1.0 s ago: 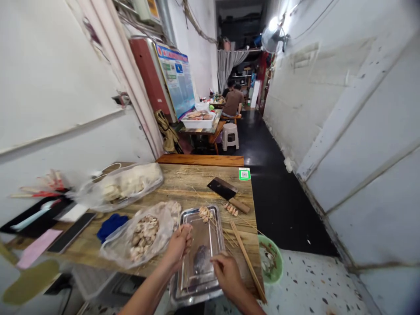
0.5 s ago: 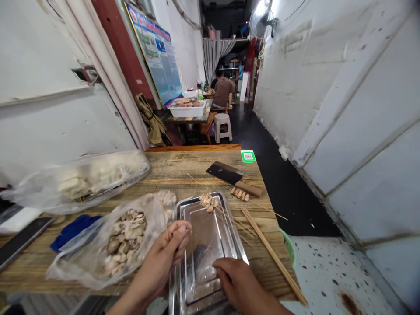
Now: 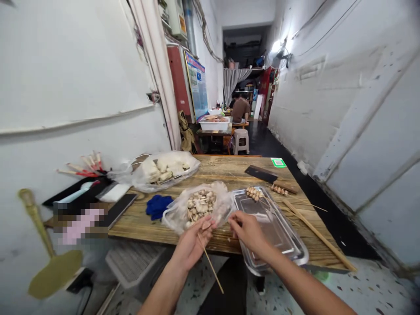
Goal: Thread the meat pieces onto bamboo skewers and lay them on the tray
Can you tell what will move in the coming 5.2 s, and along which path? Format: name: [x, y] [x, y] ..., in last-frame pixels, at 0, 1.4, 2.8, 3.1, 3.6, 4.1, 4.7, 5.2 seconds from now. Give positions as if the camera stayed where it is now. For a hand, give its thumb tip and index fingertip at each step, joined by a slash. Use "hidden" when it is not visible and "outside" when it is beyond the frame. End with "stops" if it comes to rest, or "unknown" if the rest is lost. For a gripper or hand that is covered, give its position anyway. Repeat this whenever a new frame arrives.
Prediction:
bamboo skewer: [211, 265] [217, 239] [214, 236] [212, 236] [206, 235] [206, 233] [232, 260] [240, 267]
pale meat piece: [207, 224] [208, 218] [205, 214] [204, 212] [199, 211] [199, 210] [215, 225] [224, 226]
left hand: [207, 221]/[211, 216] [208, 217]/[208, 214] [205, 213]/[207, 210] [204, 213]/[206, 209] [199, 211]/[202, 209] [199, 209]/[202, 207] [209, 226]/[213, 223] [191, 231]/[193, 230]
right hand: [231, 220]/[228, 222] [227, 262]/[221, 247] [223, 261]/[218, 243] [218, 259]/[214, 242] [208, 243]/[205, 235] [204, 237]/[199, 230] [222, 224]/[218, 225] [230, 242]/[226, 247]

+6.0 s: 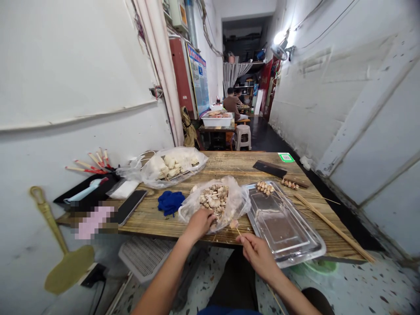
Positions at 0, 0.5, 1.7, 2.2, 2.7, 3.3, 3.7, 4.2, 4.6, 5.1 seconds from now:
bamboo skewer: [257, 263] [244, 256] [240, 255] [242, 256] [243, 260] [242, 252] [237, 259] [239, 257] [237, 257] [246, 259]
pale meat piece: [234, 224] [224, 225] [223, 224] [224, 225] [225, 226] [225, 216] [226, 224] [224, 222] [224, 225] [235, 221]
pale meat piece: [213, 215] [216, 217] [218, 213] [220, 213] [222, 216] [223, 208] [223, 211] [223, 214] [223, 216] [232, 214]
left hand: [216, 217]/[215, 222] [215, 211]/[219, 214] [216, 212]/[216, 210] [217, 211]/[217, 209] [219, 214]/[220, 212] [215, 210]/[222, 210] [225, 216]/[227, 215] [217, 210]/[224, 211] [220, 210]/[222, 211] [223, 217]/[228, 213]
right hand: [241, 238]/[236, 242] [232, 238]/[224, 235] [230, 237]/[222, 236] [231, 238]/[223, 237] [231, 239]/[224, 240] [230, 232]/[225, 239] [227, 235]/[220, 235] [227, 229]/[224, 238] [225, 234]/[220, 241] [236, 231]/[232, 237]

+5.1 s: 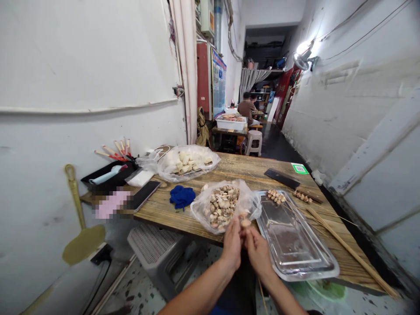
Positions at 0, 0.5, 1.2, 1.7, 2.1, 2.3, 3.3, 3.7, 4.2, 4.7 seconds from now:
pale meat piece: [246, 223] [250, 228] [237, 235] [237, 233] [237, 232] [239, 230] [234, 234] [236, 234] [238, 235] [241, 233]
pale meat piece: [243, 215] [246, 219] [233, 224] [233, 223] [233, 222] [235, 220] [231, 225] [232, 225] [234, 226] [237, 225]
pale meat piece: hidden [215, 224] [222, 212] [229, 215] [229, 215] [228, 212] [229, 215] [230, 216] [232, 218] [235, 217]
left hand: [235, 216]/[240, 214] [216, 228]/[217, 230] [223, 214]/[224, 212] [227, 213]/[228, 210] [230, 217]/[231, 211] [229, 214]/[229, 208] [227, 213]/[226, 209] [228, 214]/[227, 211] [230, 215]/[230, 213] [235, 215]/[235, 213]
right hand: [247, 233]/[242, 238] [252, 237]/[247, 244] [241, 242]/[236, 252] [239, 239]/[235, 248] [240, 238]/[236, 247] [241, 237]/[236, 246] [237, 242]/[233, 250] [239, 241]/[234, 249] [242, 242]/[237, 251] [244, 241]/[240, 251]

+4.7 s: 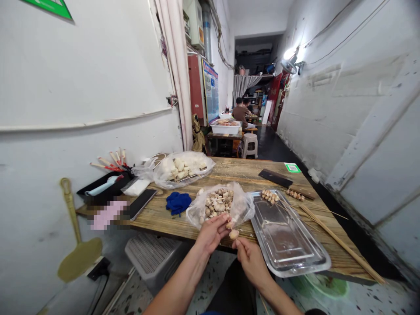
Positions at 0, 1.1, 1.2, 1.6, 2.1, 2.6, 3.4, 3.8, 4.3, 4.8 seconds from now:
bamboo skewer: [247, 263] [243, 263] [243, 263] [245, 263] [246, 262] [262, 263] [258, 269] stops
pale meat piece: [234, 234] [232, 228] [232, 229] [235, 226] [243, 226] [250, 225] [243, 237] stops
pale meat piece: [230, 226] hidden hidden [235, 219] [242, 219] [248, 218] [240, 229] stops
pale meat piece: [228, 219] [230, 218] [230, 218] [232, 215] [236, 216] [246, 213] [238, 225] stops
left hand: [228, 217]/[228, 215] [231, 217]/[234, 218] [231, 216]/[234, 218] [230, 213]/[235, 213] [231, 212]/[235, 213] [211, 211]/[209, 203] [221, 236]/[224, 231] [217, 231]/[222, 228] [219, 231]/[225, 228] [226, 224]/[227, 225]
right hand: [237, 241]/[234, 251] [235, 237]/[229, 243] [234, 238]/[228, 242] [238, 236]/[230, 236] [238, 239]/[231, 240] [252, 235]/[247, 240] [247, 245]/[243, 253] stops

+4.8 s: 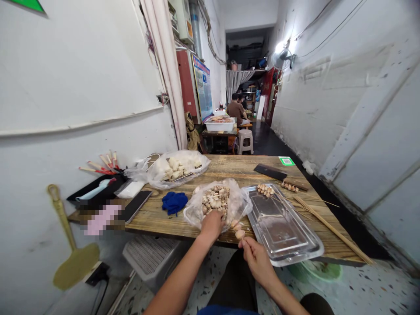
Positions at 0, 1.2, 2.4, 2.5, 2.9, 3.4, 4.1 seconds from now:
bamboo skewer: [256, 262] [229, 243] [237, 239] stops
pale meat piece: [221, 214] [211, 212] [207, 203] [217, 207] [218, 211] stops
left hand: [222, 221]/[223, 221] [212, 210]/[215, 209] [208, 209]/[211, 198] [213, 213]/[218, 203] [215, 213]/[220, 210] [216, 213]/[222, 210] [214, 213]/[219, 211]
right hand: [244, 241]/[240, 250] [215, 212]/[211, 211] [221, 207]/[220, 218] [222, 206]/[221, 218] [222, 208]/[222, 217] stops

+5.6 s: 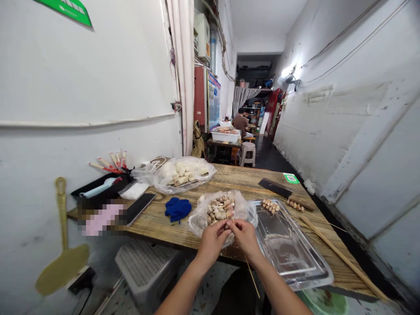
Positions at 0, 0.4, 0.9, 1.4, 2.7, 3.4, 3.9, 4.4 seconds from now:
bamboo skewer: [245, 255] [251, 266] [249, 271] [249, 270] [250, 272] [249, 265] stops
pale meat piece: [230, 214] [230, 222] [229, 234] [230, 235] [232, 236] [233, 228] [235, 229] [237, 228]
pale meat piece: [228, 209] [228, 217] [226, 229] [226, 230] [229, 231] [231, 223] [233, 223] [235, 222]
pale meat piece: [227, 224] [219, 219] [219, 218] [222, 222] [226, 225] [230, 217] stops
left hand: [231, 231]/[235, 221] [219, 219]/[221, 216] [219, 218]/[219, 211] [222, 219]/[223, 219] [227, 223]/[227, 222] [224, 217]/[230, 214] [235, 222]/[239, 221] [236, 221]/[240, 222]
right hand: [229, 222]/[226, 227] [237, 225]/[231, 235] [237, 249]/[230, 257] [236, 250]/[232, 261] [238, 251]/[239, 266] [238, 242]/[233, 252] [238, 245]/[236, 258] [239, 245]/[233, 255]

